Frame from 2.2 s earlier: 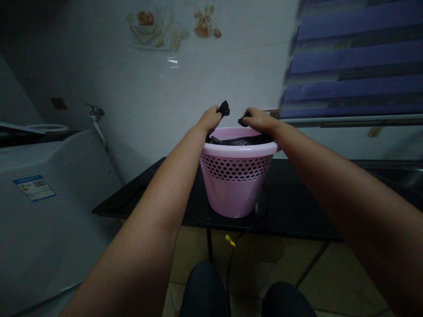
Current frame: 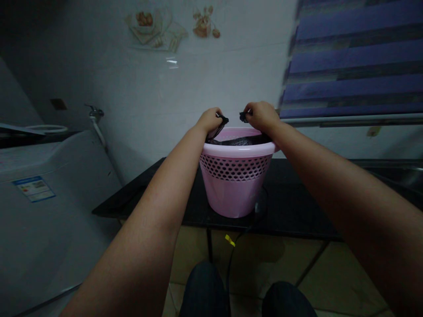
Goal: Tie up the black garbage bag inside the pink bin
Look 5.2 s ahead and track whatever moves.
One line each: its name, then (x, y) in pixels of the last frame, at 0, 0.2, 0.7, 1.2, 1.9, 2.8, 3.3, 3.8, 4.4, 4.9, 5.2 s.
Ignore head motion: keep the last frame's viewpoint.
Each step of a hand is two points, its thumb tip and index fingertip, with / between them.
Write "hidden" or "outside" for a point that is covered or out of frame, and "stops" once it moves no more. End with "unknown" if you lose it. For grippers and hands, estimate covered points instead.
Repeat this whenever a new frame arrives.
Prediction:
left hand: (220, 122)/(223, 118) (219, 121)/(220, 116) (219, 121)/(221, 116) (219, 123)/(221, 119) (218, 122)/(223, 120) (225, 123)/(227, 130) (227, 118)/(224, 129) (223, 116)/(226, 122) (231, 115)/(229, 126) (235, 112)/(235, 125) (234, 120)/(236, 123)
right hand: (246, 114)/(243, 113) (249, 113)/(246, 110) (247, 117)/(246, 117) (247, 122)/(246, 120) (243, 132)/(244, 133) (242, 125)/(240, 126) (236, 123)/(238, 123) (239, 116)/(239, 121) (237, 120)/(233, 120) (233, 121)/(234, 122) (238, 118)/(236, 117)

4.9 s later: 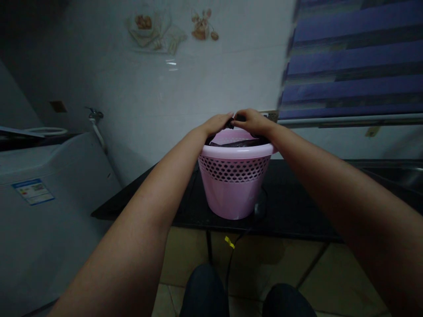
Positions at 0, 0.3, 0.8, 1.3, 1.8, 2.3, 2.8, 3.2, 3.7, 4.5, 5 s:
left hand: (233, 114)/(234, 127) (232, 121)/(235, 124) (236, 126)/(237, 128) (232, 125)/(235, 129) (230, 123)/(234, 127) (230, 125)/(235, 120) (235, 123)/(237, 124) (236, 123)/(239, 123) (234, 115)/(238, 120) (238, 121)/(237, 119) (239, 117)/(241, 114)
right hand: (232, 123)/(232, 124) (237, 119)/(235, 119) (239, 120)/(237, 121) (237, 119)/(235, 120) (238, 117)/(233, 112) (238, 120)/(234, 115) (236, 120)/(232, 116) (236, 119)/(233, 113) (237, 120)/(234, 122) (236, 120)/(234, 120) (239, 116)/(235, 112)

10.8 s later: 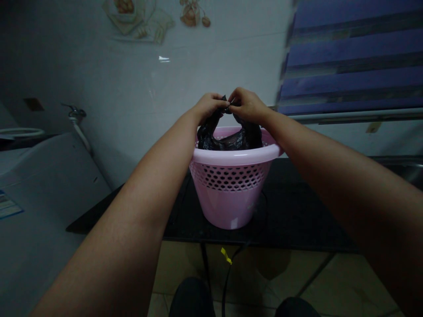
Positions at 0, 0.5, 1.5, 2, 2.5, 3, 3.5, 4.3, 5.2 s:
right hand: (229, 108)/(227, 101) (229, 107)/(228, 102) (229, 106)/(228, 102) (229, 106)/(229, 101) (231, 101)/(228, 101) (232, 102)/(229, 100) (229, 98)/(230, 98) (232, 104)/(229, 104) (231, 103)/(229, 103)

